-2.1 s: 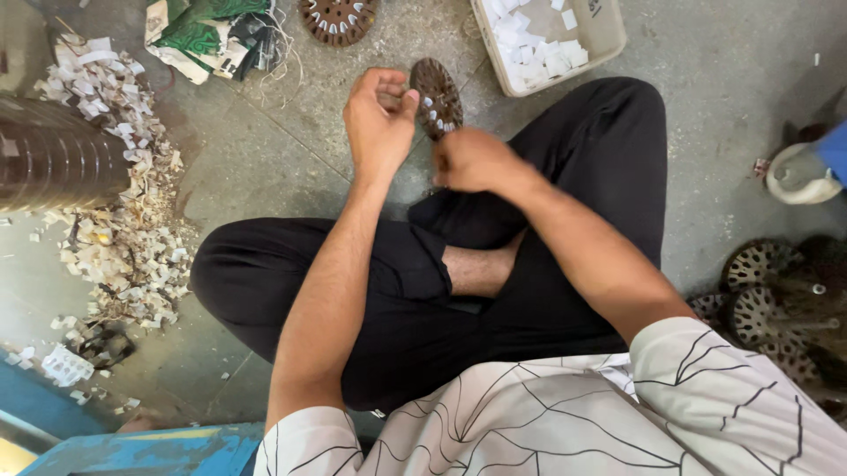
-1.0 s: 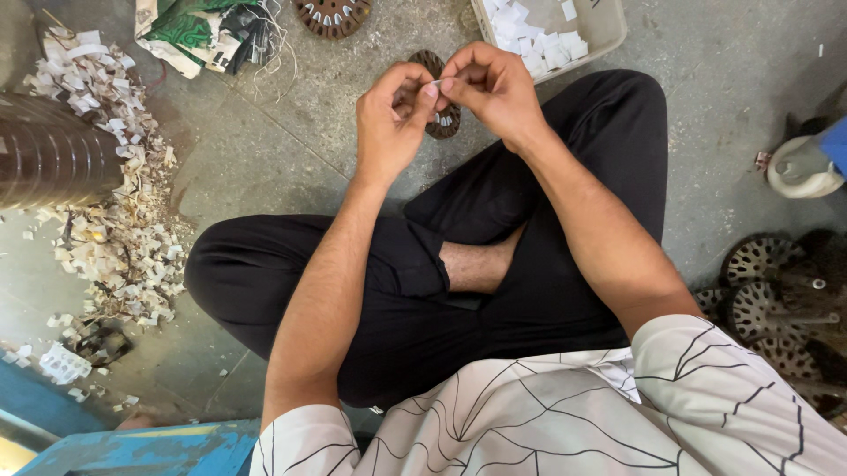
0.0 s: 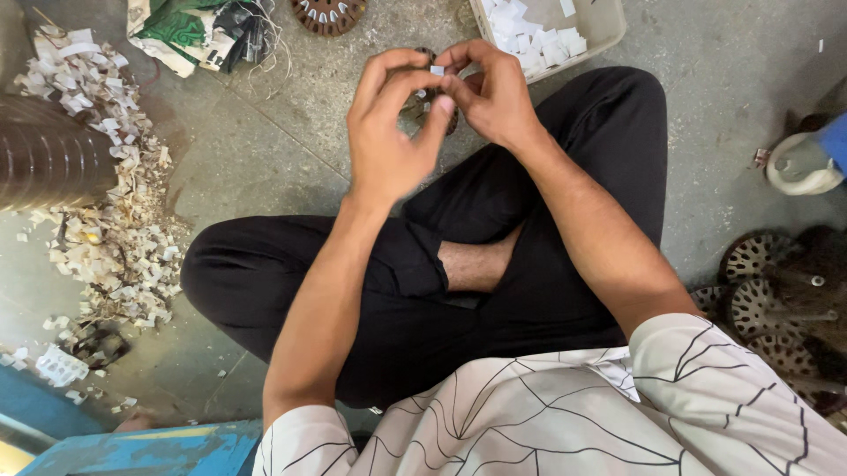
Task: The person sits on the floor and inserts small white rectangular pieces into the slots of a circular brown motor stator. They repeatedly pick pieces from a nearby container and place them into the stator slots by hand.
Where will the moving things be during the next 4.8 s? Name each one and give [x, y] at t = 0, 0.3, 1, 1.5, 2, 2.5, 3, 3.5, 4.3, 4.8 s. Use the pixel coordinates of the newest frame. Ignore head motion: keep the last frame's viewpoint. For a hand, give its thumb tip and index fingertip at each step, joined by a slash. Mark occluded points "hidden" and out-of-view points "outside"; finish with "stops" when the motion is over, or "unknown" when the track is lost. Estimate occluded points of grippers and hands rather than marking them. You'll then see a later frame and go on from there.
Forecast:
small white insulation piece: [437, 70] [435, 79] [424, 102] [427, 78] [426, 90] hidden hidden hidden hidden hidden
small white insulation piece: hidden hidden hidden hidden hidden hidden [469, 117] [469, 119] [429, 66] [430, 84]
left hand: [446, 107]/[440, 82] [449, 337]/[450, 310] [379, 147]/[368, 132] [415, 87]/[407, 66] [416, 95]/[408, 74] [448, 106]/[443, 85] [456, 119]/[457, 99] [463, 125]/[457, 103] [425, 68]/[421, 65] [426, 80]/[421, 83]
right hand: [443, 79]/[440, 66] [443, 82]/[444, 69] [434, 85]/[432, 79] [436, 80]/[437, 72] [435, 90]/[436, 84] [455, 41]/[430, 60] [456, 40]/[415, 70] [461, 34]/[417, 67] [439, 70]/[440, 65] [435, 81]/[439, 78]

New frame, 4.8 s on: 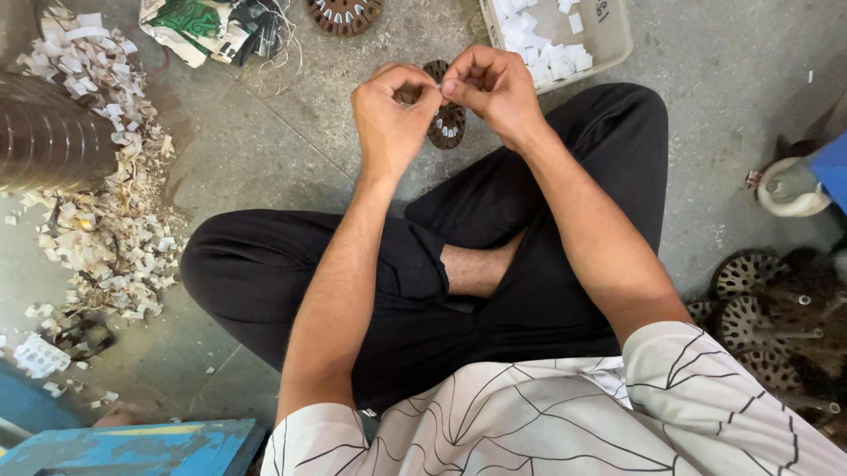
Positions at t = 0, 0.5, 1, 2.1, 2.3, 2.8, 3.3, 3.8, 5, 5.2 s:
small white insulation piece: hidden hidden hidden hidden [467, 106] [465, 102] [427, 85] [439, 76] [438, 93] [440, 77]
small white insulation piece: hidden hidden hidden hidden [483, 110] [483, 107] [486, 99] [490, 92] hidden hidden
left hand: [437, 83]/[432, 86] [431, 74]/[419, 80] [411, 81]/[419, 82] [414, 104]/[412, 76] [422, 98]/[435, 72] [447, 102]/[451, 92] [417, 82]/[419, 85] [435, 80]/[431, 77] [437, 91]/[430, 95] [439, 90]/[435, 84]
right hand: [445, 85]/[449, 82] [449, 82]/[450, 65] [441, 86]/[439, 75] [441, 86]/[441, 82] [475, 45]/[444, 72] [484, 32]/[442, 63] [442, 88]/[439, 79] [481, 64]/[472, 62] [446, 94]/[446, 85] [451, 84]/[449, 70]

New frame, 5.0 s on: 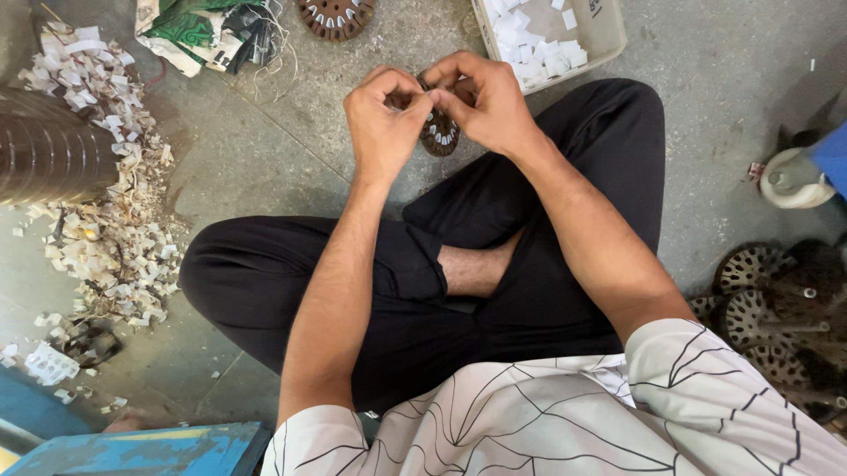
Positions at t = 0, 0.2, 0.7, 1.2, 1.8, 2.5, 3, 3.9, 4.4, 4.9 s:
round brown slotted motor stator: [435, 112] [435, 112] [428, 99] [431, 98] [434, 100] [450, 98] stops
small white insulation piece: hidden hidden hidden hidden hidden hidden hidden [450, 112] [432, 91] [438, 76]
left hand: [428, 91]/[421, 96] [429, 91]/[425, 85] [417, 81]/[414, 87] [411, 85]/[411, 80] [410, 107]/[410, 80] [339, 160]/[335, 155] [355, 203]/[349, 194] [454, 122]/[455, 98] [429, 78]/[424, 77] [433, 79]/[434, 71]

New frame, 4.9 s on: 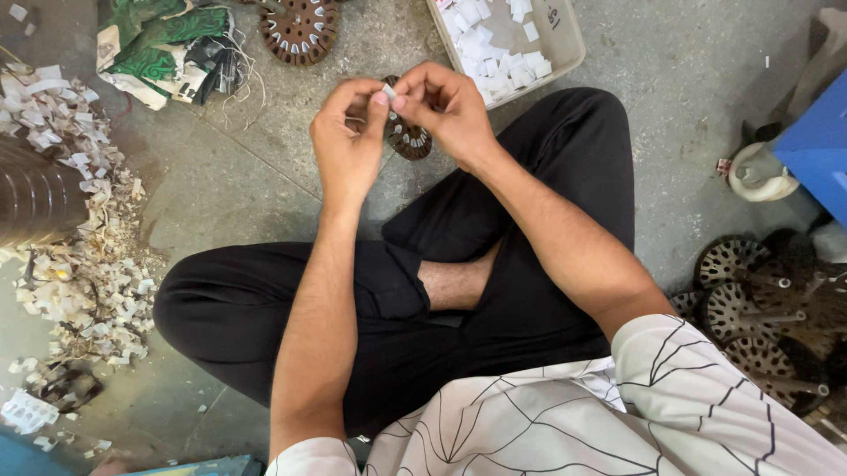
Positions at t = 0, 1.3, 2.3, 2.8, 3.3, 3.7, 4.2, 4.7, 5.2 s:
small white insulation piece: [389, 93] [391, 95] [396, 111] [396, 87] [396, 110] [395, 109] [395, 119] stops
left hand: [384, 96]/[384, 87] [391, 103]/[394, 106] [391, 112]/[390, 107] [376, 108]/[365, 84] [383, 117]/[377, 101] [382, 122]/[376, 104] [384, 126]/[376, 105] [375, 125]/[375, 106] [375, 131]/[376, 104]
right hand: [395, 104]/[398, 96] [403, 96]/[402, 93] [401, 110]/[407, 109] [405, 97]/[403, 79] [405, 108]/[403, 100] [400, 117]/[402, 96] [402, 114]/[403, 108] [402, 118]/[401, 112] [402, 122]/[402, 115]

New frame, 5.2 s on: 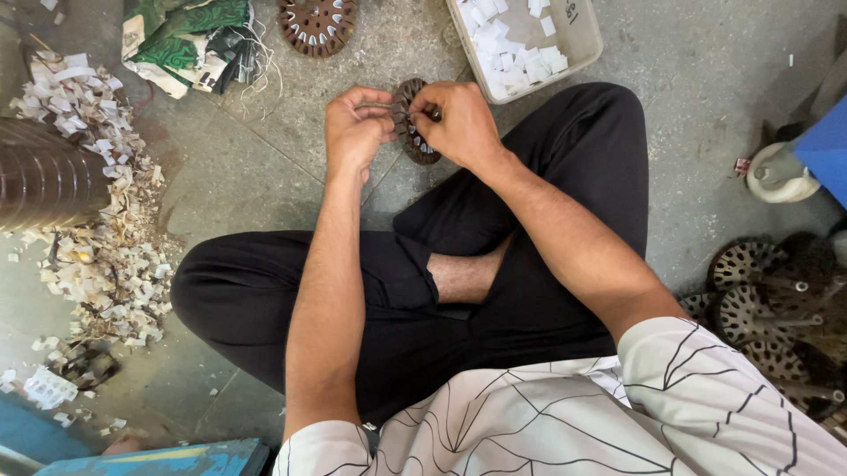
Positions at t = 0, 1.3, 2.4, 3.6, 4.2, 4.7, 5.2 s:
small white insulation piece: hidden hidden hidden [417, 84] [421, 102] [427, 82] [409, 100]
left hand: [388, 125]/[390, 97] [396, 91]/[384, 80] [445, 123]/[442, 115] [412, 86]/[411, 81] [411, 100]/[411, 103] [406, 99]/[395, 78] [395, 104]/[394, 98]
right hand: [415, 116]/[416, 109] [428, 103]/[437, 87] [473, 31]/[410, 57] [425, 85]/[428, 81] [425, 99]/[431, 97] [431, 87]/[431, 72] [418, 100]/[413, 90]

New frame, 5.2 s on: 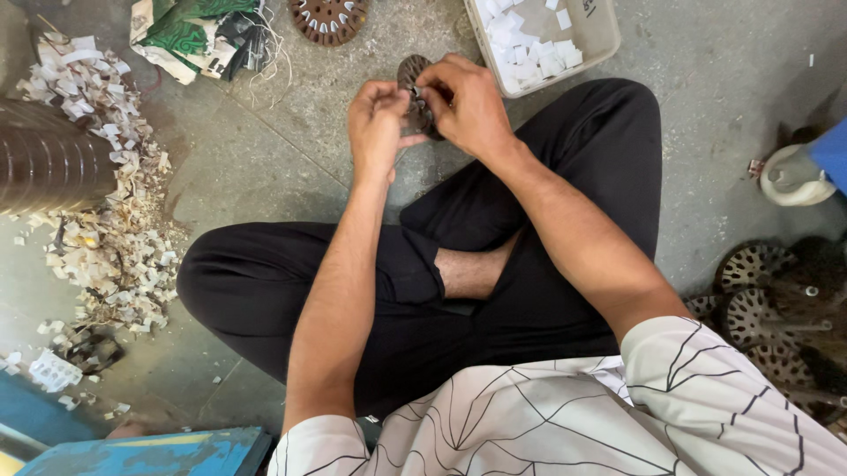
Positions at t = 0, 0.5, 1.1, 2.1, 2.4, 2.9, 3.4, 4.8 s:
round brown slotted motor stator: [421, 98] [424, 101] [425, 103] [432, 113] stops
bunch of white insulation pieces: hidden hidden hidden hidden hidden [446, 96] [441, 86] [435, 83]
left hand: [404, 95]/[403, 89] [399, 96]/[400, 87] [403, 117]/[400, 89] [399, 87]/[398, 78] [404, 86]/[398, 76] [437, 81]/[436, 74] [427, 79]/[430, 63] [423, 89]/[422, 87]
right hand: [427, 92]/[422, 81] [429, 103]/[425, 76] [427, 101]/[425, 93] [515, 63]/[509, 41] [526, 39]/[517, 29] [444, 88]/[443, 69] [450, 59]/[440, 69] [437, 85]/[441, 79]

